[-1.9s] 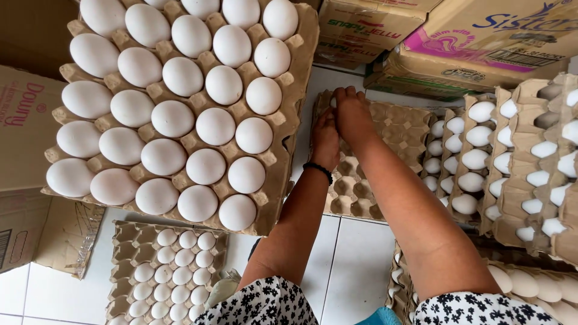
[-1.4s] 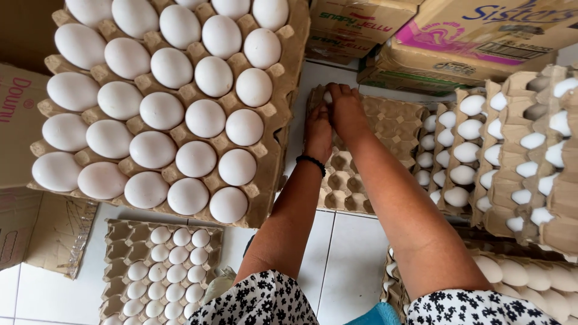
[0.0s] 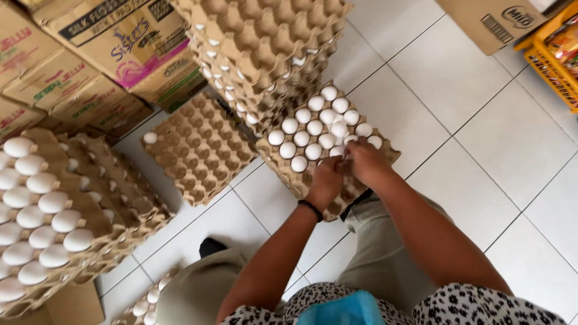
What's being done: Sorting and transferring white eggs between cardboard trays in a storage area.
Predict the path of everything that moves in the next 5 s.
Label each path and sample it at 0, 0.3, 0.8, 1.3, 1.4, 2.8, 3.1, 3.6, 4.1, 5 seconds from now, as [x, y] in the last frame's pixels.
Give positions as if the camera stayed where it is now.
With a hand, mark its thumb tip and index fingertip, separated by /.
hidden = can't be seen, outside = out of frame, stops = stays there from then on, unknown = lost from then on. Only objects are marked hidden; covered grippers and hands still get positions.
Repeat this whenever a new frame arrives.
white egg: [375, 142] [370, 148] [363, 145] [304, 153] [298, 155] [179, 152] [165, 145] [155, 142] [158, 144] [159, 140]
left hand: [338, 163]/[341, 156] [359, 161]/[357, 152] [352, 154]/[354, 146] [283, 155]/[291, 145] [278, 158]/[286, 147] [168, 155]/[174, 155] [165, 156]/[165, 150] [171, 160]/[164, 152] [168, 162]/[161, 152] [287, 184]/[283, 184]
right hand: [344, 164]/[349, 153] [365, 161]/[376, 142] [360, 154]/[369, 137] [305, 165]/[311, 146] [302, 167]/[305, 149] [173, 163]/[168, 146] [164, 152]/[158, 139] [156, 149]/[147, 139] [166, 150]/[147, 138] [289, 200]/[287, 189]

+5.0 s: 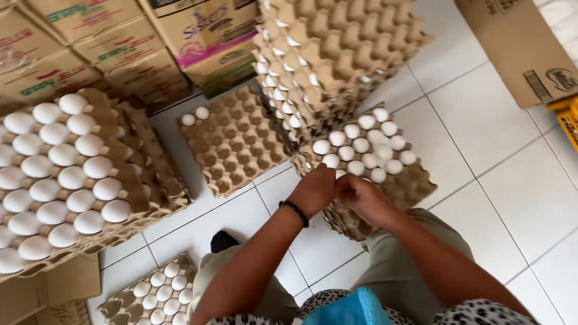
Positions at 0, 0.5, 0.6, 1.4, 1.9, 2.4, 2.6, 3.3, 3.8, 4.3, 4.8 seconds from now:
white egg: [369, 186] [369, 186] [369, 186] [369, 180] [373, 156] [365, 154] [365, 155] [320, 146] [228, 116] [218, 107] [217, 108]
left hand: [336, 183]/[330, 182] [364, 186]/[365, 181] [363, 186]/[364, 179] [364, 182]/[363, 175] [357, 157]/[363, 149] [349, 149]/[359, 146] [355, 153]/[358, 145] [316, 146]/[312, 136] [226, 121]/[226, 116] [223, 124]/[220, 114] [226, 125]/[223, 114]
right hand: [336, 199]/[335, 188] [385, 188]/[379, 170] [385, 193]/[371, 176] [370, 193]/[369, 172] [369, 168]/[379, 143] [360, 166]/[370, 142] [381, 150]/[368, 143] [325, 157]/[316, 136] [228, 121]/[228, 108] [218, 109]/[219, 99] [221, 112]/[217, 104]

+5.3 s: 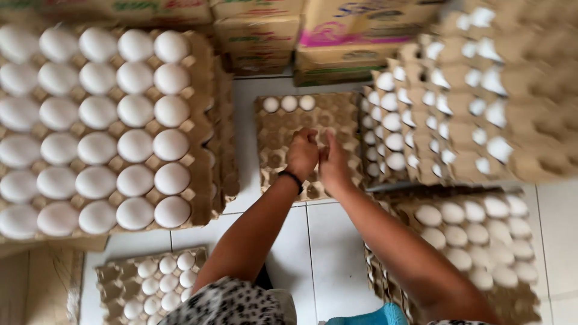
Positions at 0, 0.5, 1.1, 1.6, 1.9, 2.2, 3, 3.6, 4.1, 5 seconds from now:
white egg: [481, 279] [481, 279] [481, 279] [489, 270] [497, 273] [520, 277] [546, 288] [546, 283] [521, 270] [363, 102]
left hand: [312, 136]/[313, 131] [416, 280]/[405, 275] [470, 295]/[475, 287] [455, 270]/[462, 267] [456, 264]/[460, 256] [464, 247]/[470, 243] [492, 255]/[506, 245] [504, 262]/[512, 239] [496, 271]/[504, 239] [353, 120]/[357, 87]
right hand: [321, 153]/[327, 133] [417, 300]/[411, 280] [469, 276]/[483, 258] [463, 268]/[483, 256] [471, 270]/[492, 259] [487, 272]/[510, 263] [502, 286]/[553, 281] [540, 289]/[526, 254] [519, 268]/[501, 229] [358, 113]/[370, 85]

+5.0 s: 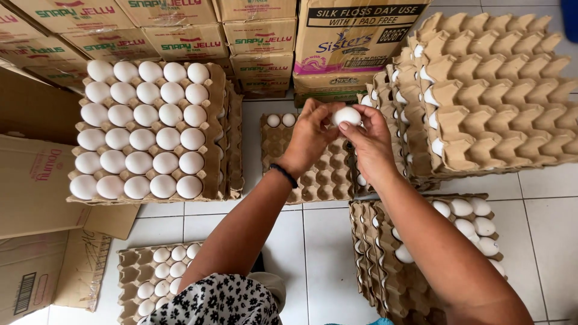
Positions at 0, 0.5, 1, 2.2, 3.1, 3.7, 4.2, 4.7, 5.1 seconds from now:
white egg: [347, 117] [319, 116] [318, 123] [317, 110] stops
white egg: [493, 271] [493, 271] [493, 271] [493, 271] [468, 250] [512, 255] [498, 262] [406, 207] [345, 126]
left hand: [340, 131]/[343, 107] [317, 132]/[315, 118] [314, 144]/[314, 128] [423, 244]/[421, 244] [443, 250]/[442, 250] [455, 223]/[461, 224] [465, 238]/[474, 228] [388, 194]/[390, 189] [336, 129]/[336, 127]
right hand: [344, 126]/[353, 106] [316, 122]/[321, 109] [318, 136]/[316, 118] [430, 250]/[430, 237] [457, 254]/[470, 243] [484, 255]/[504, 238] [480, 265]/[499, 240] [402, 216]/[405, 193] [342, 134]/[349, 120]

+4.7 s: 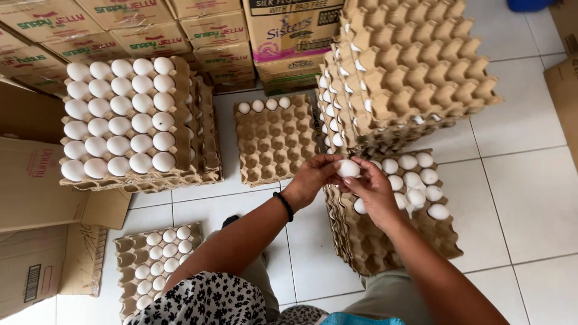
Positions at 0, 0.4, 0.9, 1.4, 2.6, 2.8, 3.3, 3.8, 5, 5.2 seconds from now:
white egg: [348, 169] [305, 114] [296, 104] [297, 105] [298, 98] stops
white egg: [439, 211] [439, 211] [439, 211] [439, 211] [439, 211] [439, 211] [428, 195] [430, 183] [360, 167] [353, 164]
left hand: [336, 162]/[341, 159] [298, 117]/[299, 115] [295, 117]/[297, 111] [293, 119]/[294, 114] [359, 188]/[364, 186] [398, 210]/[403, 199] [415, 205]/[419, 191] [404, 180]/[412, 178] [349, 168]/[354, 156] [347, 164]/[351, 154]
right hand: [349, 179]/[351, 160] [303, 120]/[307, 107] [297, 109]/[298, 98] [299, 109]/[297, 101] [357, 200]/[358, 186] [407, 203]/[411, 191] [422, 200]/[436, 191] [422, 192]/[440, 173] [380, 163]/[363, 160] [372, 161]/[356, 161]

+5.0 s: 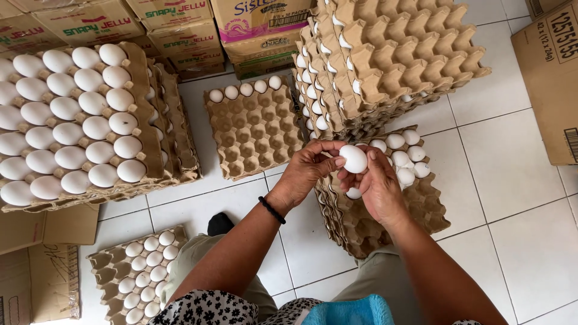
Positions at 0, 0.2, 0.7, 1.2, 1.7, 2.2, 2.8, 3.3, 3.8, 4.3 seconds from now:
white egg: [353, 159] [345, 156] [322, 133] [281, 104] [271, 90] [271, 91] [274, 85] stops
white egg: [421, 170] [421, 170] [421, 170] [421, 170] [421, 170] [421, 170] [421, 170] [421, 170] [408, 153] [407, 154]
left hand: [341, 161]/[345, 146] [338, 156]/[341, 143] [312, 130]/[306, 127] [276, 109]/[275, 106] [270, 101]/[272, 95] [269, 102]/[270, 97] [287, 121]/[288, 127] [387, 167]/[391, 162] [401, 162]/[402, 153] [397, 162]/[401, 154]
right hand: [375, 152]/[355, 150] [365, 151]/[347, 151] [320, 147]/[326, 125] [277, 108]/[281, 94] [271, 96]/[272, 84] [277, 95]/[271, 84] [290, 136]/[287, 116] [396, 164]/[395, 148] [404, 163]/[412, 148] [404, 160]/[411, 145]

